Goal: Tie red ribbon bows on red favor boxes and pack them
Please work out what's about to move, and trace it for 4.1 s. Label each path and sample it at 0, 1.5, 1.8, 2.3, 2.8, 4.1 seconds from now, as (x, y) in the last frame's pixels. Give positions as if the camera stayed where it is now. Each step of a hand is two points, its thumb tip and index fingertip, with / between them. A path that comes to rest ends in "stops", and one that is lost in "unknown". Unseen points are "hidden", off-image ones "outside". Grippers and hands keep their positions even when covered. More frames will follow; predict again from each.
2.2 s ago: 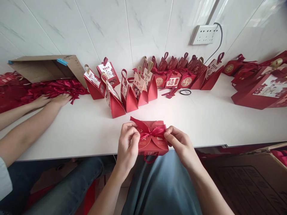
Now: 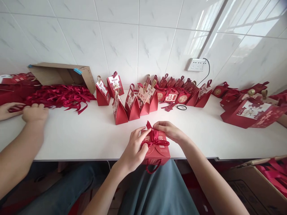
left hand: (145, 141)/(152, 129) (146, 139)/(139, 148) (145, 138)/(139, 147) (146, 139)/(140, 148) (145, 139)/(143, 143) (144, 139)/(136, 149)
right hand: (153, 125)/(154, 128) (163, 136)/(172, 149) (165, 139)/(168, 148) (169, 137)/(172, 147) (168, 136)/(172, 148) (168, 137)/(175, 150)

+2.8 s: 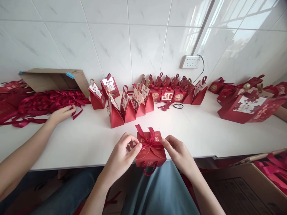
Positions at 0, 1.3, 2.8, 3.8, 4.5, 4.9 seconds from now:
red favor box with cord handle: (151, 150) (152, 148) (155, 139) (155, 145) stops
red satin ribbon: (150, 143) (151, 142) (154, 131) (155, 136) stops
left hand: (140, 143)/(138, 147) (139, 143)/(132, 153) (143, 136)/(141, 139) (143, 138)/(144, 133) (148, 152)/(156, 137) (150, 145)/(145, 146)
right hand: (163, 138)/(168, 149) (163, 139)/(170, 152) (158, 152)/(169, 130) (176, 144)/(171, 138) (174, 169)/(171, 172) (165, 153)/(172, 167)

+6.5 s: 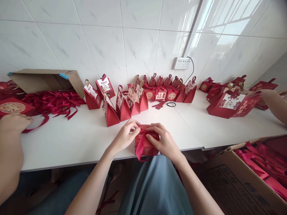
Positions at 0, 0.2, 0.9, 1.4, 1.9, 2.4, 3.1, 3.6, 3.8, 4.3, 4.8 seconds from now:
red favor box with cord handle: (147, 142) (146, 142) (147, 141) (148, 142) (149, 149) stops
red satin ribbon: (143, 133) (143, 133) (147, 134) (147, 133) (149, 114) (147, 136) (145, 129) (147, 131) stops
left hand: (140, 127)/(137, 133) (139, 128)/(137, 134) (142, 135)/(134, 135) (107, 120)/(109, 122) (139, 87)/(149, 86) (119, 103)/(118, 113) (144, 133)/(144, 134) (145, 133)/(145, 134) (146, 133)/(146, 135) (144, 132)/(144, 135) (147, 132)/(146, 134)
right hand: (148, 134)/(144, 130) (148, 134)/(145, 131) (155, 144)/(158, 138) (192, 115)/(193, 122) (180, 78)/(156, 88) (179, 104)/(178, 119) (149, 131)/(147, 134) (151, 133)/(150, 135) stops

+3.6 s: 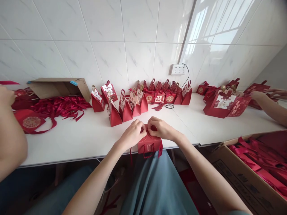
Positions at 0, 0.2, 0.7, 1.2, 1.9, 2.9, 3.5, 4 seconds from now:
left hand: (145, 130)/(145, 131) (146, 130)/(146, 131) (144, 129)/(144, 131) (147, 129)/(146, 131) (146, 131)/(144, 132) (147, 127)/(145, 131) (146, 126)/(143, 129) (121, 111)/(123, 117)
right hand: (151, 130)/(149, 132) (151, 130)/(150, 131) (150, 130)/(149, 132) (150, 128)/(150, 131) (151, 131)/(150, 132) (152, 127)/(153, 129) (157, 122)/(156, 124) (160, 120)/(161, 124)

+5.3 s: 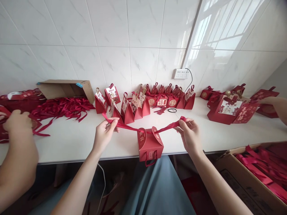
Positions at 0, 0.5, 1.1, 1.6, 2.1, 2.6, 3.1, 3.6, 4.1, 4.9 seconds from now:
red satin ribbon: (157, 131) (154, 131) (156, 133) (157, 133) (156, 134) (157, 131) (159, 124) (143, 106) (144, 102) (150, 97)
left hand: (118, 120)/(118, 119) (108, 125)/(106, 125) (116, 130)/(112, 136) (136, 131)/(136, 135) (137, 133)/(131, 140) (129, 131)/(123, 137) (136, 109)/(138, 117) (139, 99)/(143, 93) (143, 100)/(145, 96) (153, 94)/(151, 100)
right hand: (179, 120)/(185, 123) (178, 124)/(185, 118) (183, 131)/(187, 126) (160, 134)/(159, 135) (160, 133)/(167, 138) (180, 119)/(186, 128) (176, 101)/(173, 108) (157, 97)/(155, 96) (155, 89)/(155, 99) (151, 95)/(157, 91)

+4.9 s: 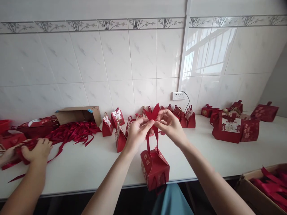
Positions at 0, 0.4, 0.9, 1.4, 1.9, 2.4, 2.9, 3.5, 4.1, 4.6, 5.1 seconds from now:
red satin ribbon: (152, 122) (151, 121) (151, 128) (154, 125) (151, 133) (152, 157) (152, 159) (152, 160) (151, 159) (146, 156) (149, 151)
left hand: (154, 119)/(153, 124) (150, 117)/(148, 121) (155, 122)/(153, 126) (156, 129)/(154, 131) (133, 130)/(132, 134) (114, 159)/(110, 165) (136, 161)/(137, 166) (137, 156)/(132, 170) (137, 159)/(136, 169) (140, 160)/(142, 153) (145, 152)/(148, 157)
right hand: (152, 120)/(157, 116) (157, 120)/(156, 124) (152, 133)/(154, 128) (156, 135)/(151, 132) (164, 126)/(162, 124) (189, 148)/(194, 141) (170, 155)/(171, 159) (162, 162)/(167, 167) (163, 153)/(166, 161) (151, 153)/(147, 155) (151, 151)/(151, 152)

